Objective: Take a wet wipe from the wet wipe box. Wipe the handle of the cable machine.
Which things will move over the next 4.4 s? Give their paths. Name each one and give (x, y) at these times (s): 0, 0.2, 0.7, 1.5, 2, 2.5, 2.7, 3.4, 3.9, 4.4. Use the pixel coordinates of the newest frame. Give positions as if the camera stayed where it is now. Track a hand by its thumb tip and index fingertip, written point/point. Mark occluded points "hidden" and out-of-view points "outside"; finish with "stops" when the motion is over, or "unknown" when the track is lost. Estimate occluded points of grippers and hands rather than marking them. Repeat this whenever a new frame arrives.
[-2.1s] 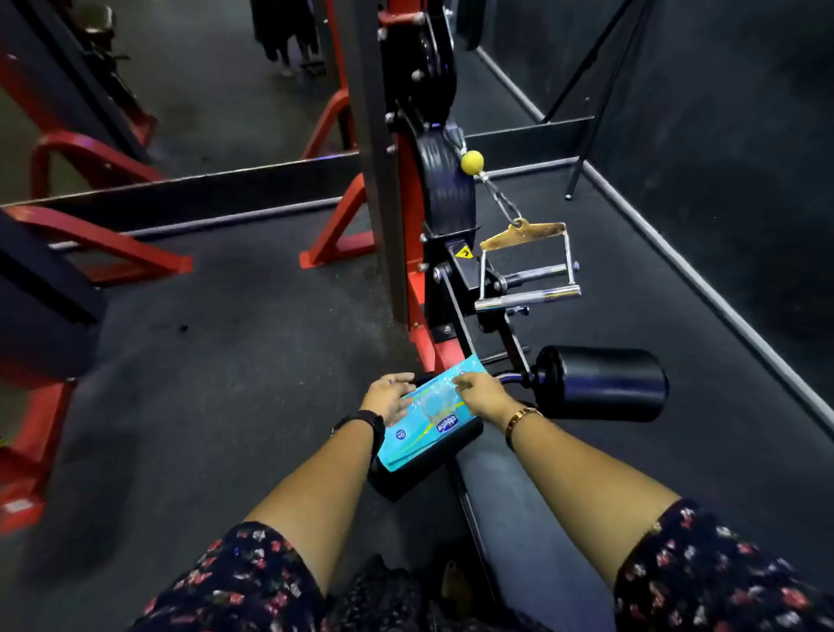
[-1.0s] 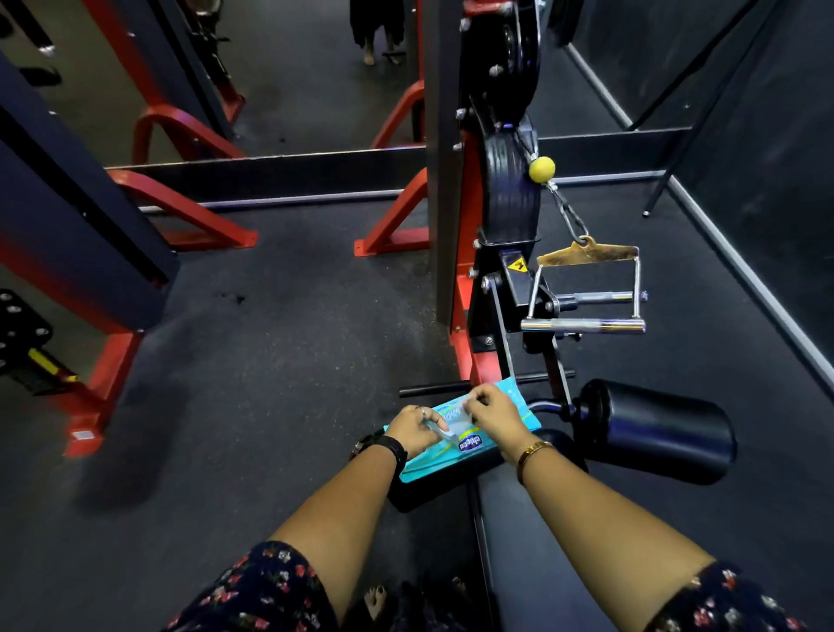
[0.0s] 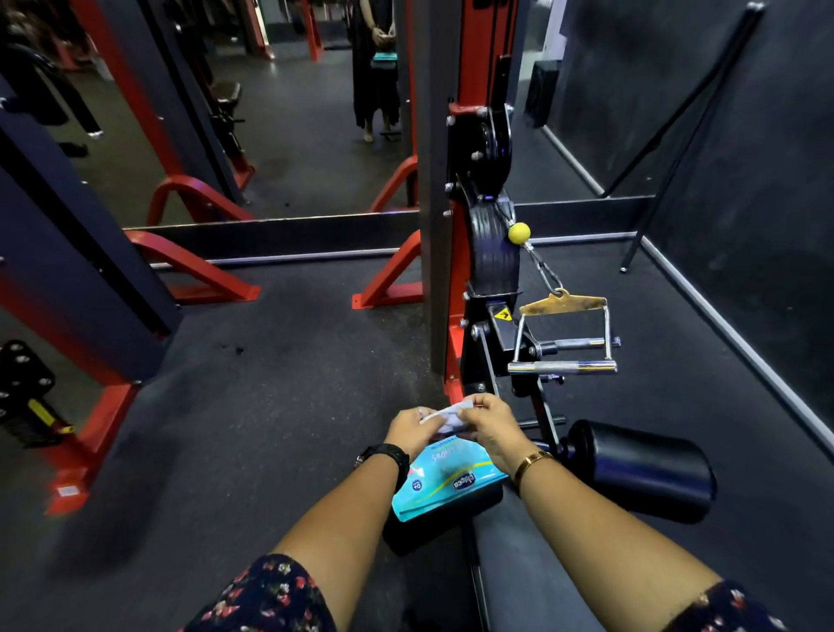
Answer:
white wet wipe: (451, 416) (429, 415) (330, 392) (124, 326) (119, 246) (93, 192) (78, 184) (10, 54) (1, 44) (16, 45)
left hand: (442, 420)/(440, 428) (418, 407)/(421, 420) (321, 377)/(323, 395) (107, 316)/(114, 321) (78, 229)/(117, 238) (51, 178)/(90, 185) (68, 184)/(76, 179) outside (18, 68)/outside (23, 68)/outside
right hand: (459, 416)/(462, 406) (441, 418)/(437, 406) (337, 393)/(330, 389) (141, 319)/(126, 316) (127, 225)/(122, 233) (98, 177)/(96, 179) (81, 183)/(78, 173) outside/(12, 50) (8, 53)/(4, 45) (25, 58)/(18, 43)

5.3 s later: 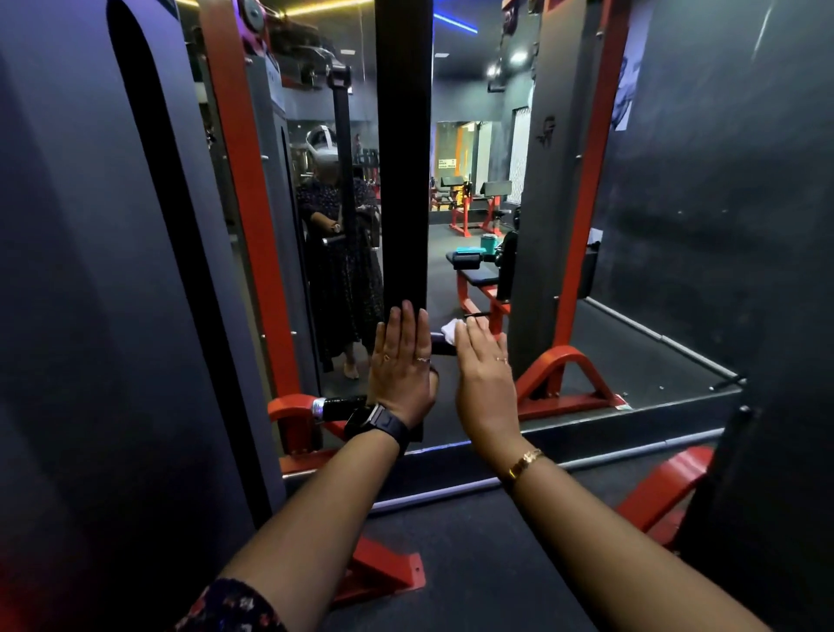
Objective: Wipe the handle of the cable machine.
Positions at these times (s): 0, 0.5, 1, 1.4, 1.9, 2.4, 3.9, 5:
white wet wipe: (452, 331) (472, 337) (466, 334) (462, 321) (434, 324) (447, 334) (500, 371) (481, 351)
left hand: (427, 363)/(419, 302) (427, 362)/(420, 303) (426, 362)/(419, 301) (434, 359)/(421, 285) (434, 349)/(419, 298) (435, 354)/(432, 308) (437, 332)/(431, 286) (447, 362)/(470, 325)
right hand: (477, 369)/(464, 323) (494, 376)/(481, 323) (477, 382)/(464, 334) (482, 341)/(476, 295) (444, 362)/(433, 320) (467, 382)/(452, 333) (497, 424)/(506, 365) (495, 405)/(476, 360)

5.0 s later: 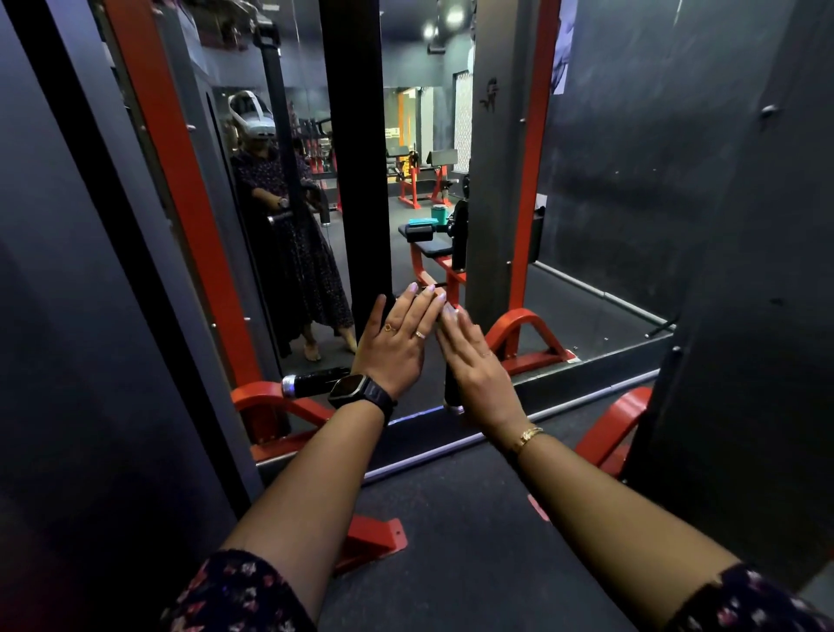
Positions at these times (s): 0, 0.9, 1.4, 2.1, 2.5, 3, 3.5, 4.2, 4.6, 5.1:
white wet wipe: (448, 314) hidden hidden (475, 434) (466, 415) (457, 417) (469, 421) (469, 403) (447, 297) (433, 290)
left hand: (417, 328)/(437, 290) (417, 329)/(433, 290) (421, 331)/(434, 289) (432, 334)/(433, 290) (436, 337)/(435, 291) (435, 337)/(434, 290) (435, 338)/(433, 292) (429, 337)/(432, 290) (427, 324)/(426, 279) (406, 318)/(393, 272)
right hand: (465, 365)/(445, 323) (459, 363)/(437, 339) (453, 369)/(435, 347) (487, 432)/(474, 422) (480, 382)/(450, 396) (475, 390)/(442, 406) (486, 397)/(451, 408) (468, 387)/(459, 376) (455, 320)/(453, 284) (437, 329)/(432, 281)

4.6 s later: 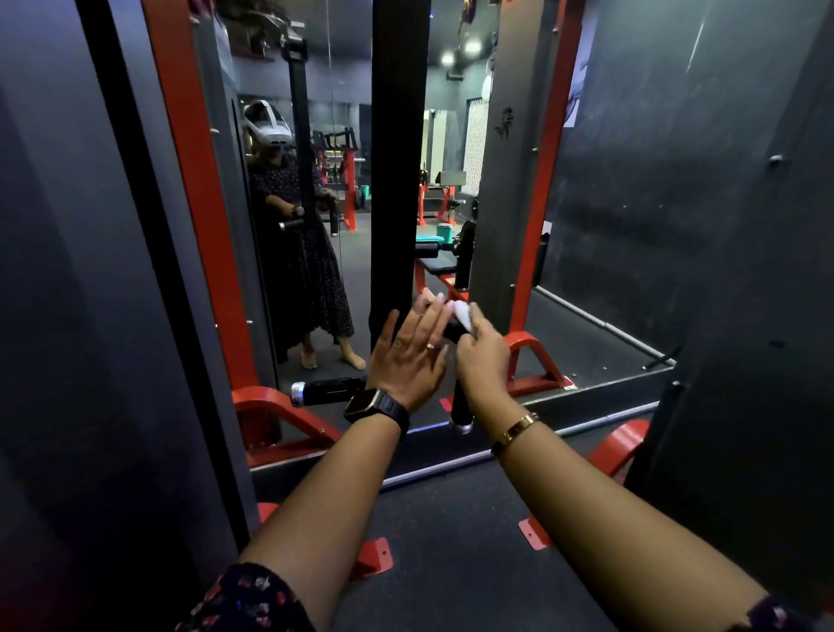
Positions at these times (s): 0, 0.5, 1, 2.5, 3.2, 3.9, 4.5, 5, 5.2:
white wet wipe: (463, 315) (450, 308) (476, 331) (409, 302) (419, 301) hidden hidden (476, 302) (451, 313)
left hand: (441, 340)/(444, 296) (422, 334)/(415, 287) (414, 339)/(415, 286) (409, 352)/(396, 301) (407, 361)/(400, 299) (407, 363)/(401, 299) (403, 370)/(400, 301) (432, 362)/(433, 301) (445, 353)/(438, 299)
right hand: (470, 339)/(469, 303) (451, 347)/(450, 299) (469, 379)/(484, 327) (429, 351)/(414, 301) (448, 348)/(421, 304) (476, 365)/(455, 345) (464, 383)/(450, 366) (500, 321)/(492, 293) (476, 337)/(456, 298)

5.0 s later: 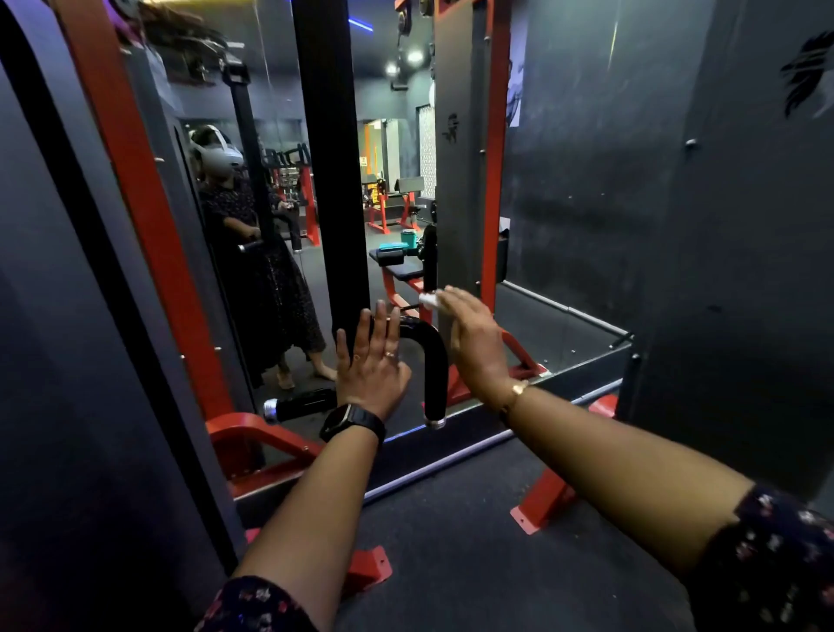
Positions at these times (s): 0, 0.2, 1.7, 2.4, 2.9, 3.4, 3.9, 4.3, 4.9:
white wet wipe: (430, 301) (409, 314) (428, 320) (431, 334) (419, 332) (402, 327) (418, 325) (427, 318) (389, 319)
left hand: (397, 362)/(389, 304) (407, 352)/(394, 302) (416, 332)/(399, 303) (423, 335)/(414, 300) (434, 332)/(387, 306) (425, 350)/(365, 297) (431, 333)/(360, 286) (422, 331)/(360, 284) (423, 337)/(362, 286)
right hand: (454, 316)/(443, 290) (435, 333)/(412, 299) (445, 351)/(424, 314) (455, 360)/(430, 331) (438, 349)/(418, 326) (412, 338)/(398, 313) (414, 329)/(413, 315) (422, 321)/(421, 318) (388, 322)/(380, 314)

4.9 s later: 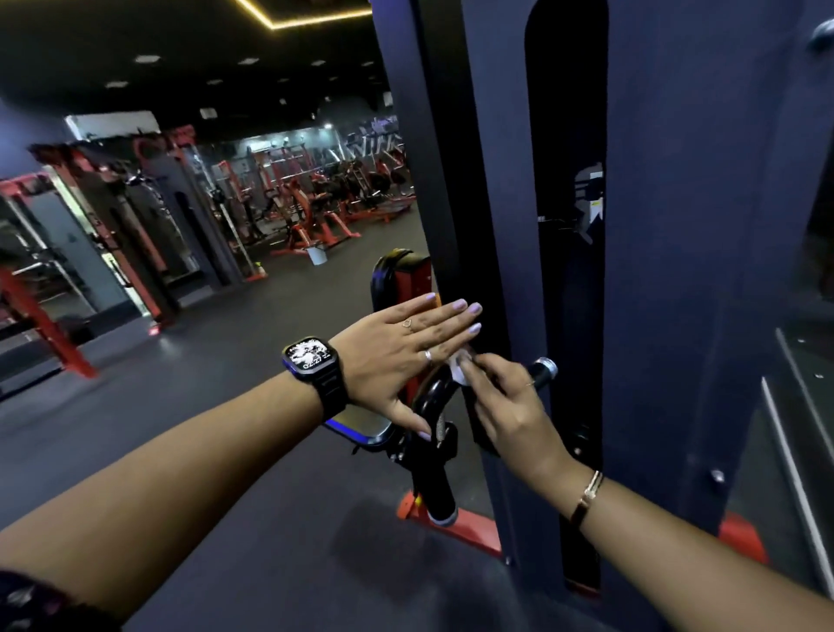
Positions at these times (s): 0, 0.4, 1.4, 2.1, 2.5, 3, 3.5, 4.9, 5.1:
white wet wipe: (460, 367) (448, 360) (405, 441) (409, 445) (409, 477) (392, 459) (470, 517) (431, 467) (424, 435)
left hand: (440, 424)/(474, 314) (459, 379)/(471, 297) (452, 333)/(481, 300) (439, 352)/(460, 316) (434, 370)/(443, 326) (429, 376)/(437, 331) (432, 376)/(442, 330) (438, 436)/(456, 353) (418, 452)/(447, 355)
right hand: (474, 381)/(462, 353) (459, 379)/(445, 352) (430, 453)/(407, 436) (434, 444)/(409, 439) (436, 480)/(406, 473) (419, 472)/(395, 458) (463, 513)/(452, 515) (425, 466)/(409, 469) (418, 420)/(411, 421)

